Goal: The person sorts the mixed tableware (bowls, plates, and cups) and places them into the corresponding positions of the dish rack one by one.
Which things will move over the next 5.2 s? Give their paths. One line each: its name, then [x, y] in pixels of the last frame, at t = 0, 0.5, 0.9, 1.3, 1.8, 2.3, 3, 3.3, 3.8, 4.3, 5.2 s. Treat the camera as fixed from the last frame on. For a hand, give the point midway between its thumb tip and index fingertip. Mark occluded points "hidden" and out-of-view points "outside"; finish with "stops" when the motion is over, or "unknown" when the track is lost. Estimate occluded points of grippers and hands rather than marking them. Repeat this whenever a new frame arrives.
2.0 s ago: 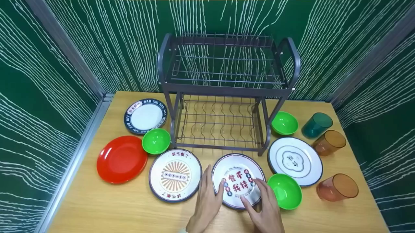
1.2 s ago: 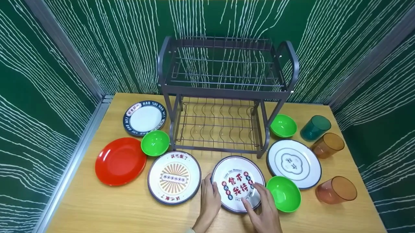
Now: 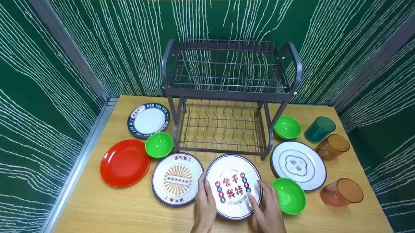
white plate with large red Chinese characters: [233, 186] [234, 187] [236, 188] [237, 189] [236, 186] [238, 181] [244, 166] [247, 157] [253, 143] [263, 120] [260, 73]
left hand: [215, 175] [213, 176] [215, 176] [217, 176] [216, 174] [215, 168] [215, 153] [208, 147] [193, 139] [184, 144] [171, 160]
right hand: [261, 186] [265, 182] [267, 179] [269, 179] [268, 177] [269, 171] [278, 154] [281, 148] [288, 135] [301, 116] [300, 69]

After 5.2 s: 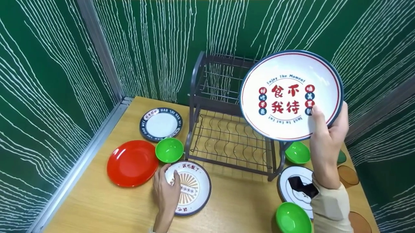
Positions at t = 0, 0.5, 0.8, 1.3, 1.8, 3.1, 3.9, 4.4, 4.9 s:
white plate with large red Chinese characters: [290, 96] [285, 82] [278, 73] [265, 59] [249, 51] [226, 48] [223, 54] stops
left hand: [182, 167] [175, 172] [173, 174] [169, 179] [169, 183] stops
right hand: [331, 98] [324, 84] [317, 73] [301, 55] [283, 42] [256, 29] [250, 34] [244, 36] [240, 39]

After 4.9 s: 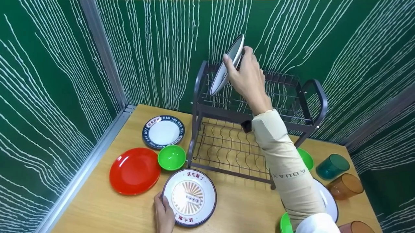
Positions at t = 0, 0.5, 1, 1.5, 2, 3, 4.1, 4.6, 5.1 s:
white plate with yellow sunburst pattern: [189, 197] [190, 200] [192, 201] [196, 200] [200, 199] [206, 188] [215, 178] [221, 179] [227, 181]
left hand: [171, 193] [171, 194] [173, 194] [176, 193] [179, 191] [180, 181] [185, 171] [191, 172] [198, 172]
right hand: [242, 50] [246, 56] [255, 63] [259, 77] [265, 92] [278, 123] [278, 150] [269, 157] [272, 163]

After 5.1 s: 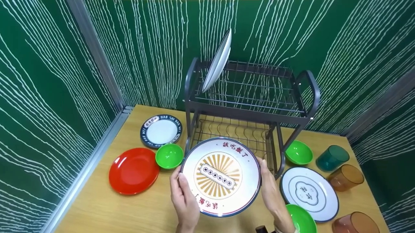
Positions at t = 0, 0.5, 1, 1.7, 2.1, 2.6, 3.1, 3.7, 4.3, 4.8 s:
white plate with yellow sunburst pattern: [220, 177] [226, 178] [234, 181] [241, 180] [249, 173] [259, 163] [271, 150] [279, 125] [278, 101] [272, 91]
left hand: [191, 169] [198, 169] [206, 167] [212, 166] [207, 165] [205, 167] [202, 169] [199, 174] [197, 177] [187, 179]
right hand: [266, 157] [261, 164] [264, 172] [272, 172] [281, 166] [294, 155] [307, 144] [318, 124] [315, 100] [308, 86]

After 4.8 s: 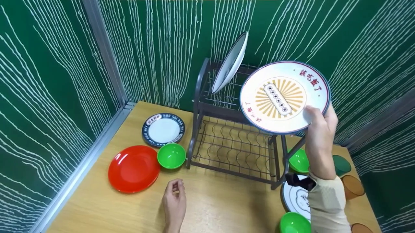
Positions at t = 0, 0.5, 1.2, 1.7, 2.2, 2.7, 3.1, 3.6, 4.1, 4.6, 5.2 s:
white plate with yellow sunburst pattern: [285, 98] [279, 89] [269, 76] [261, 67] [254, 63] [244, 67] stops
left hand: [190, 181] [167, 181] [152, 186] [140, 188] [127, 189] [122, 185] [125, 180] [123, 181] [123, 180] [124, 177] [116, 178]
right hand: [323, 96] [318, 88] [304, 65] [294, 52] [282, 42] [274, 37] [267, 42] [269, 39] [265, 38] [261, 41] [261, 44]

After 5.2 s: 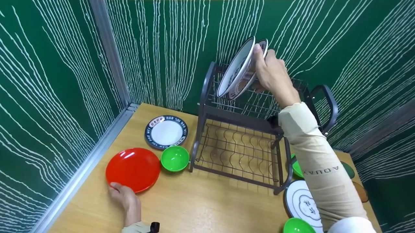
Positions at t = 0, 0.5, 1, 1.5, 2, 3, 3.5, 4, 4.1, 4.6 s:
red plate: [133, 171] [130, 171] [128, 170] [134, 171] [146, 172] [169, 175] [185, 180] [205, 187] [208, 188] [226, 193]
left hand: [118, 180] [114, 182] [113, 181] [117, 179] [125, 176] [150, 169] [166, 168] [188, 172] [191, 172] [210, 174]
right hand: [268, 49] [267, 52] [272, 57] [280, 80] [288, 116] [299, 158] [292, 171] [277, 181] [275, 182] [267, 184]

